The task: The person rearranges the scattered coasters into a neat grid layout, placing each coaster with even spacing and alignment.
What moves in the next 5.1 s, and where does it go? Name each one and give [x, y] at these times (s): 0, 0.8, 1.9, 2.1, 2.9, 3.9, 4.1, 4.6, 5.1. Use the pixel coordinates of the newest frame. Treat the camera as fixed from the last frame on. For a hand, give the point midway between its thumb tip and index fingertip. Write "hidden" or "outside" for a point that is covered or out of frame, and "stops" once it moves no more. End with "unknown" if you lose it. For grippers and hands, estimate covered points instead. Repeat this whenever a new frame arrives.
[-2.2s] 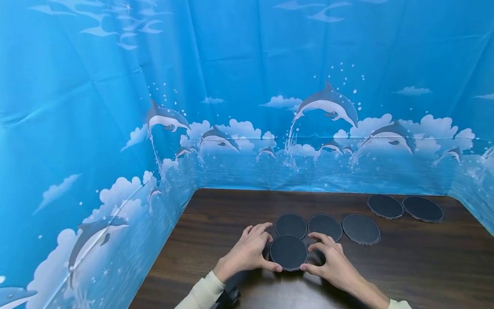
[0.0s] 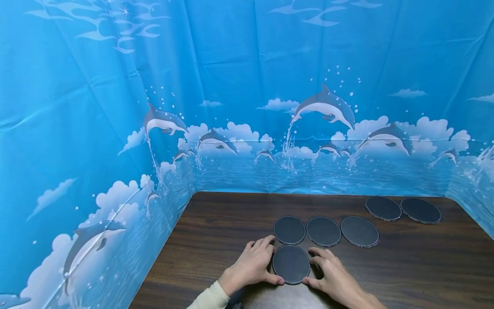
left hand: [274, 267] [274, 267] [297, 234] [307, 228] [344, 211] [370, 206] [366, 208] [366, 212] [367, 213]
right hand: [299, 271] [299, 271] [358, 247] [369, 244] [400, 224] [392, 209] [390, 209] stops

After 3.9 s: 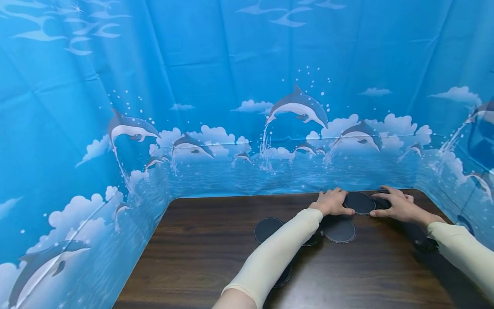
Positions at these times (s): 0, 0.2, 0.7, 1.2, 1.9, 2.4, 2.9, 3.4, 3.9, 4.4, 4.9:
round black coaster: [359, 203] [359, 203] [359, 202] [358, 203] [357, 197] [351, 198] [335, 211] [320, 234] [310, 252] [309, 259] [310, 264]
left hand: [347, 202] [343, 204] [343, 208] [344, 210] [341, 202] [333, 202] [316, 213] [302, 236] [291, 258] [290, 264] [291, 271]
right hand: [366, 204] [364, 204] [363, 204] [363, 204] [362, 196] [357, 198] [340, 214] [326, 237] [314, 256] [313, 263] [313, 269]

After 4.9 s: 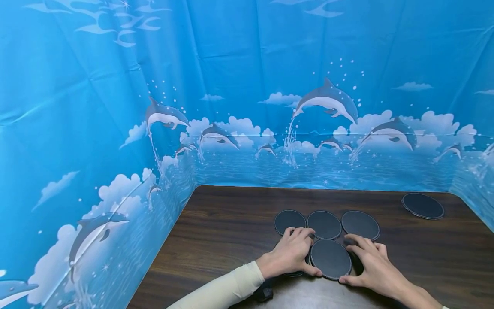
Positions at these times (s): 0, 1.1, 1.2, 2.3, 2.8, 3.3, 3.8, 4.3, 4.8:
left hand: [310, 263] [311, 263] [312, 263] [310, 265] [311, 264] [312, 261] [342, 218] [376, 203] [391, 201]
right hand: [334, 263] [334, 264] [334, 264] [333, 265] [333, 264] [338, 260] [381, 237] [417, 221] [428, 216]

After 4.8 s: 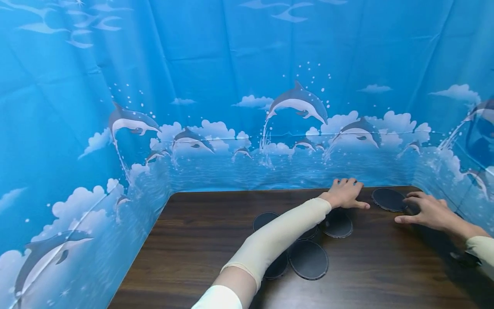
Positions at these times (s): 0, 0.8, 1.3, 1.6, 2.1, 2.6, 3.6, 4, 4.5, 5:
round black coaster: [390, 200] [390, 200] [389, 200] [390, 200] [391, 200] [391, 199] [363, 206] [352, 213] [347, 229] [342, 236]
left hand: [362, 197] [369, 206] [371, 209] [371, 209] [371, 209] [371, 207] [341, 209] [330, 216] [327, 231] [324, 240]
right hand: [394, 209] [400, 206] [398, 205] [396, 205] [395, 204] [395, 204] [369, 209] [358, 216] [354, 233] [351, 238]

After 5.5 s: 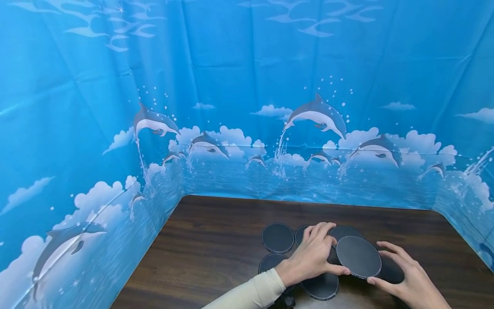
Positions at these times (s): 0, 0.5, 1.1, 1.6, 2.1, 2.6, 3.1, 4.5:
round black coaster: [359, 257] [359, 259] [360, 266] [360, 272] [361, 277] stops
left hand: [336, 259] [336, 263] [339, 270] [338, 276] [338, 281] [337, 285] stops
right hand: [364, 260] [364, 266] [366, 275] [367, 280] [368, 285] [369, 287] stops

